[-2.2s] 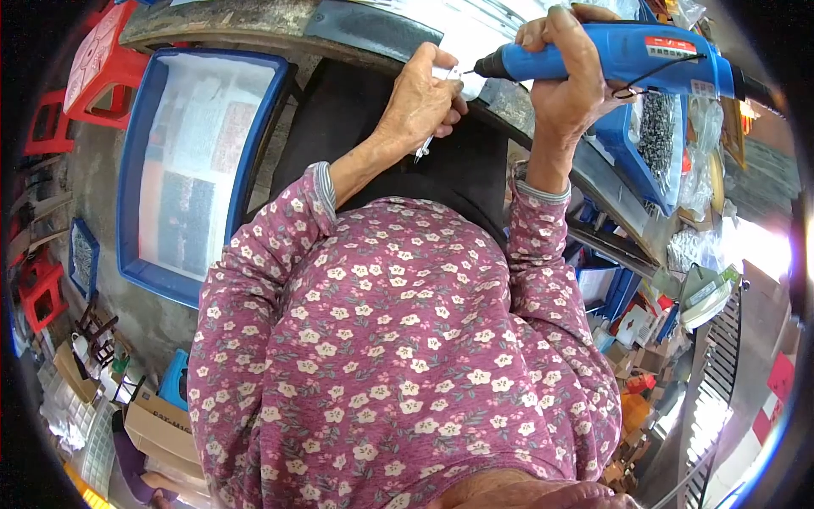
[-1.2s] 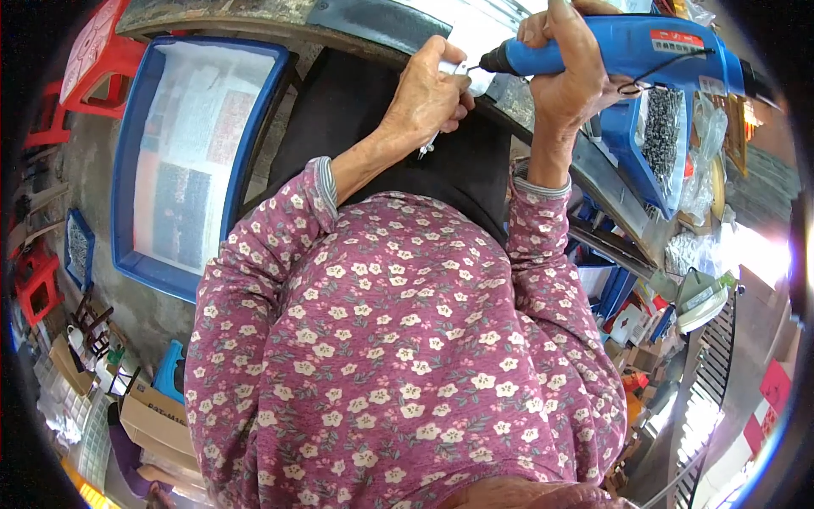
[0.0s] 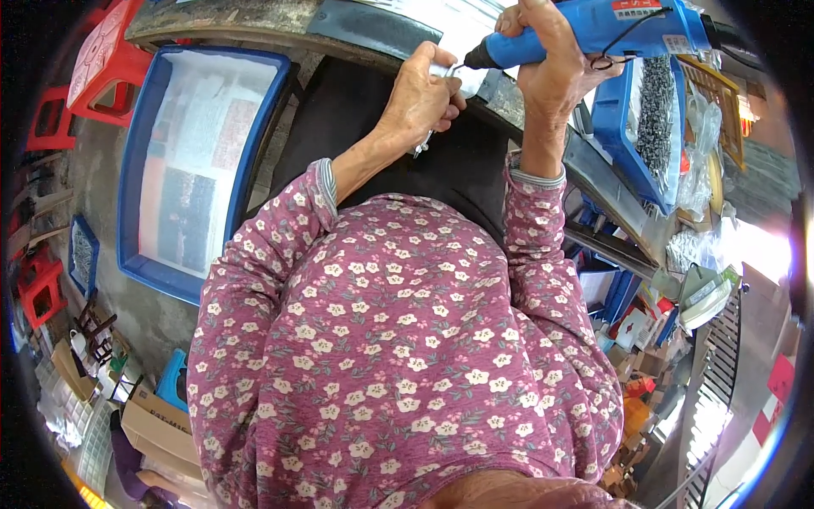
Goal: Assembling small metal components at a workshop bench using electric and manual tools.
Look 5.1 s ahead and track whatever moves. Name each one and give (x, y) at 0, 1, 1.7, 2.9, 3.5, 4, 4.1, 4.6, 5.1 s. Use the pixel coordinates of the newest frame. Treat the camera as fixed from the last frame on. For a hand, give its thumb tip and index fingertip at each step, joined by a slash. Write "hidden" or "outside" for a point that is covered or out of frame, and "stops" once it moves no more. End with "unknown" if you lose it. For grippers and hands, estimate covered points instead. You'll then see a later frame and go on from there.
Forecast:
blue electric screwdriver: (600, 28) (585, 15) (611, 86) (603, 111) (604, 106) (606, 103) (605, 102) (604, 100) (604, 80)
bunch of silver drawing compasses: (435, 108) (436, 105) (473, 41) (489, 11) stops
bunch of silver drawing compasses: hidden hidden hidden hidden hidden outside outside (415, 49) (435, 94)
left hand: (458, 81)/(456, 68) (455, 80)/(453, 65) (493, 37)/(477, 30) outside outside outside outside (442, 52)/(431, 37) (453, 82)/(453, 71)
right hand: outside outside (542, 50)/(569, 30) (568, 71)/(599, 62) (564, 66)/(601, 56) (564, 62)/(599, 55) (563, 61)/(598, 54) (559, 60)/(594, 48) (529, 59)/(532, 34)

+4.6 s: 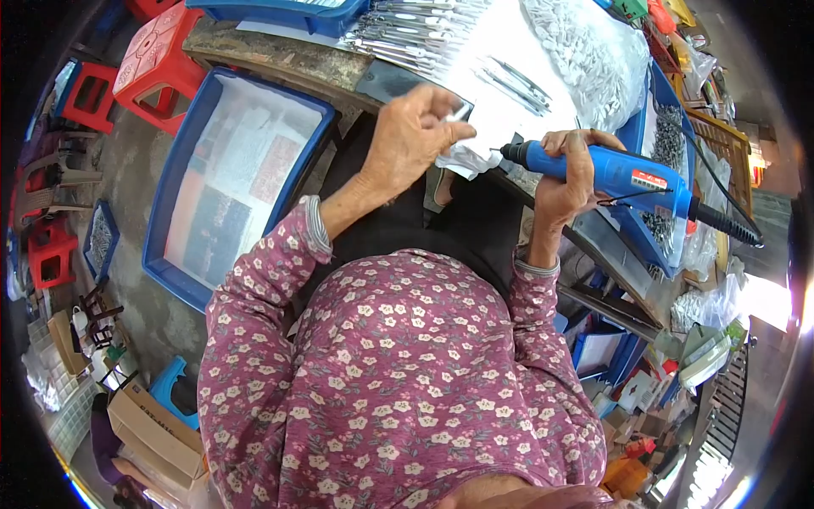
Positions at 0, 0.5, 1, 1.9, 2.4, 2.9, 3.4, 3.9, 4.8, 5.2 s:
blue electric screwdriver: (608, 174) (609, 156) (612, 144) (612, 138) (600, 121) (613, 114) (609, 117) (595, 101) (620, 151) (609, 158)
bunch of silver drawing compasses: (448, 121) (462, 163) (462, 175) (464, 177) (459, 178) (464, 176) (461, 176) (460, 173) (451, 173) (525, 100)
left hand: (470, 127)/(462, 110) (478, 152)/(479, 140) (485, 154)/(480, 136) (488, 155)/(484, 136) (483, 157)/(480, 137) (485, 153)/(483, 140) (483, 152)/(483, 139) (485, 154)/(481, 138) (478, 150)/(473, 136) (526, 95)/(516, 87)
right hand: (571, 137)/(603, 124) (545, 135)/(549, 113) (555, 131)/(552, 112) (570, 100)/(586, 91) (559, 97)/(575, 89) (554, 78)/(571, 75) (595, 101)/(591, 82) (543, 75)/(561, 72) (563, 122)/(587, 100) (556, 129)/(581, 108)

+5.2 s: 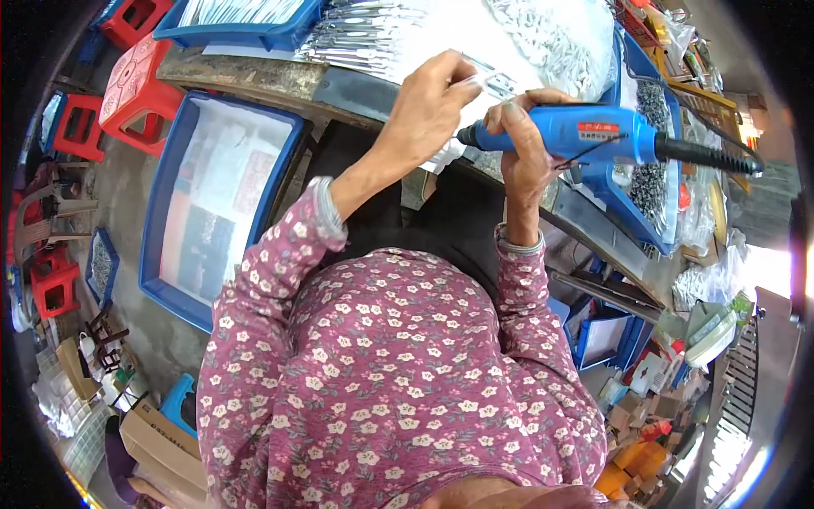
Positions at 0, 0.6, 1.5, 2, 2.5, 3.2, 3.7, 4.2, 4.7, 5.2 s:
blue electric screwdriver: (572, 132) (577, 156) (574, 153) (576, 147) (577, 140) (588, 118) (578, 111) (562, 94) (552, 84) (551, 88)
bunch of silver drawing compasses: (468, 84) (490, 70) (468, 64) (468, 64) (468, 64) hidden hidden hidden hidden hidden
bunch of silver drawing compasses: hidden hidden hidden outside (424, 108) (431, 172) stops
left hand: (478, 80)/(468, 73) (483, 43)/(483, 37) outside outside (432, 107)/(421, 96) (448, 145)/(441, 130) stops
right hand: (510, 109)/(535, 84) (523, 121)/(559, 99) (520, 122)/(556, 98) (516, 116)/(561, 89) (519, 110)/(554, 86) (541, 93)/(557, 68) (527, 86)/(541, 67) (487, 96)/(481, 78) (484, 63)/(507, 57) (528, 78)/(534, 56)

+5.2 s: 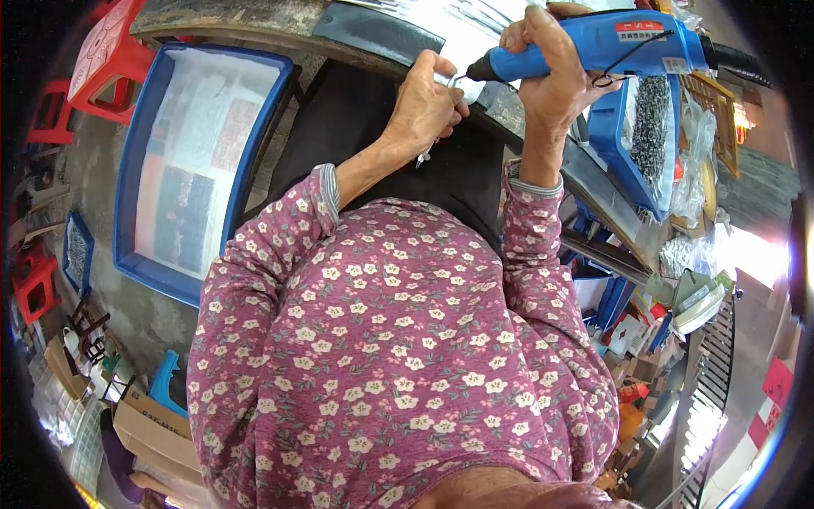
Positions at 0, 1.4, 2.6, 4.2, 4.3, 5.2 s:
blue electric screwdriver: (603, 46) (595, 69) (595, 133) (601, 103) (603, 103) (613, 74)
bunch of silver drawing compasses: (438, 117) (432, 119) (486, 23) (498, 17) (498, 17) hidden
bunch of silver drawing compasses: hidden hidden hidden (437, 68) (436, 79) (435, 117)
left hand: (459, 92)/(453, 79) (459, 93)/(451, 74) (480, 7)/outside (449, 61)/(438, 48) (450, 70)/(440, 58) (458, 92)/(451, 76)
right hand: (584, 32)/(585, 13) (542, 47)/(567, 29) (556, 91)/(590, 82) (551, 73)/(588, 49) (551, 73)/(580, 49) (568, 47)/(564, 36)

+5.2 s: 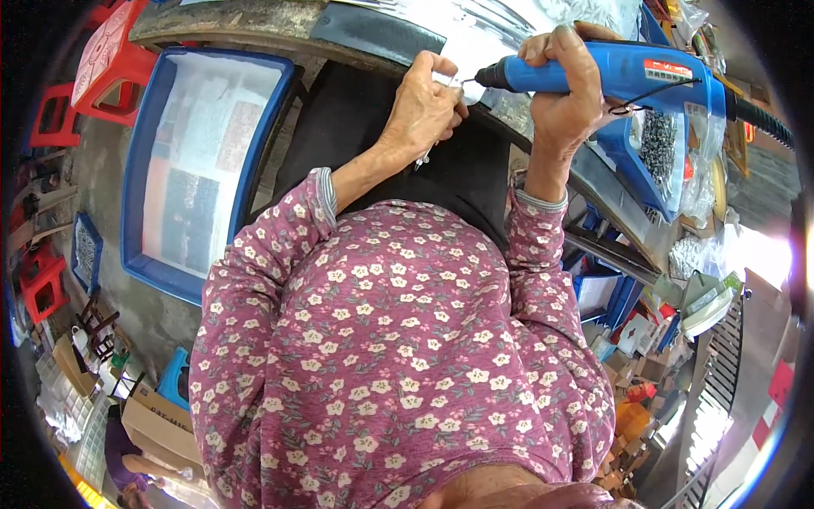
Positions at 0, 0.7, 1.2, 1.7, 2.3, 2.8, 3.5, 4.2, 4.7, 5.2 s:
blue electric screwdriver: (621, 74) (601, 33) (589, 22) (592, 22) (593, 17) (568, 12) (610, 57) (601, 110) (599, 96) (582, 59)
bunch of silver drawing compasses: (439, 117) (439, 115) (440, 116) (441, 116) (441, 115) (439, 114) (434, 114) outside (503, 14) (491, 0)
left hand: (462, 92)/(455, 75) (465, 93)/(458, 79) (466, 92)/(460, 79) (461, 90)/(455, 77) (461, 90)/(456, 78) (460, 94)/(456, 79) (458, 87)/(449, 72) outside outside outside
right hand: (573, 46)/(569, 34) outside (536, 3)/(548, 3) outside outside outside (543, 32)/(556, 17) (539, 67)/(568, 48) (535, 57)/(567, 35) (504, 42)/(520, 23)

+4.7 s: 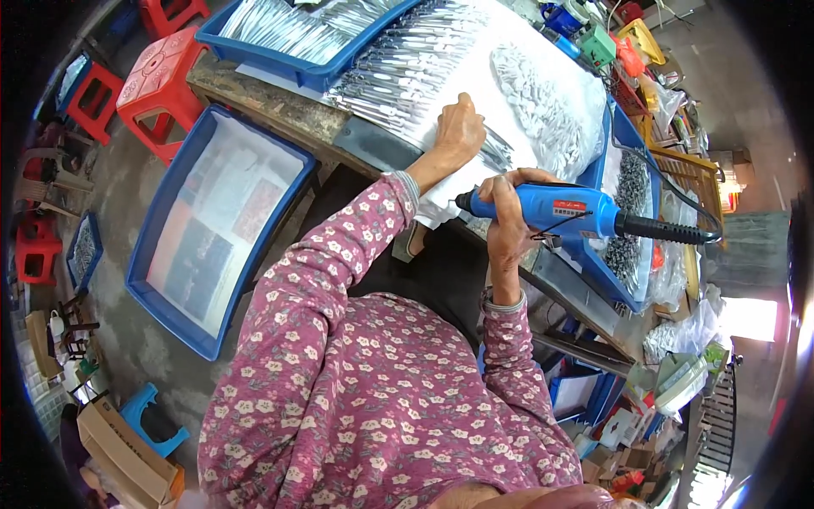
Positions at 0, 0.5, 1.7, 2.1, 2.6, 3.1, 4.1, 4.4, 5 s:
blue electric screwdriver: (549, 209) (537, 179) (551, 176) (561, 171) (561, 171) (553, 166) (545, 158) (543, 159) (539, 151)
bunch of silver drawing compasses: hidden hidden (410, 51) (427, 233) (429, 230) stops
left hand: (477, 116)/(468, 109) (459, 12)/(458, 13) (434, 59)/(430, 57) (450, 205)/(453, 193) (446, 205)/(443, 189) stops
right hand: (500, 181)/(527, 160) (477, 169)/(492, 151) (492, 160)/(510, 149) (511, 155)/(518, 145) (517, 146)/(528, 135) (528, 158)/(537, 139) (494, 138)/(513, 131) (504, 148)/(515, 129) (507, 132)/(513, 123)

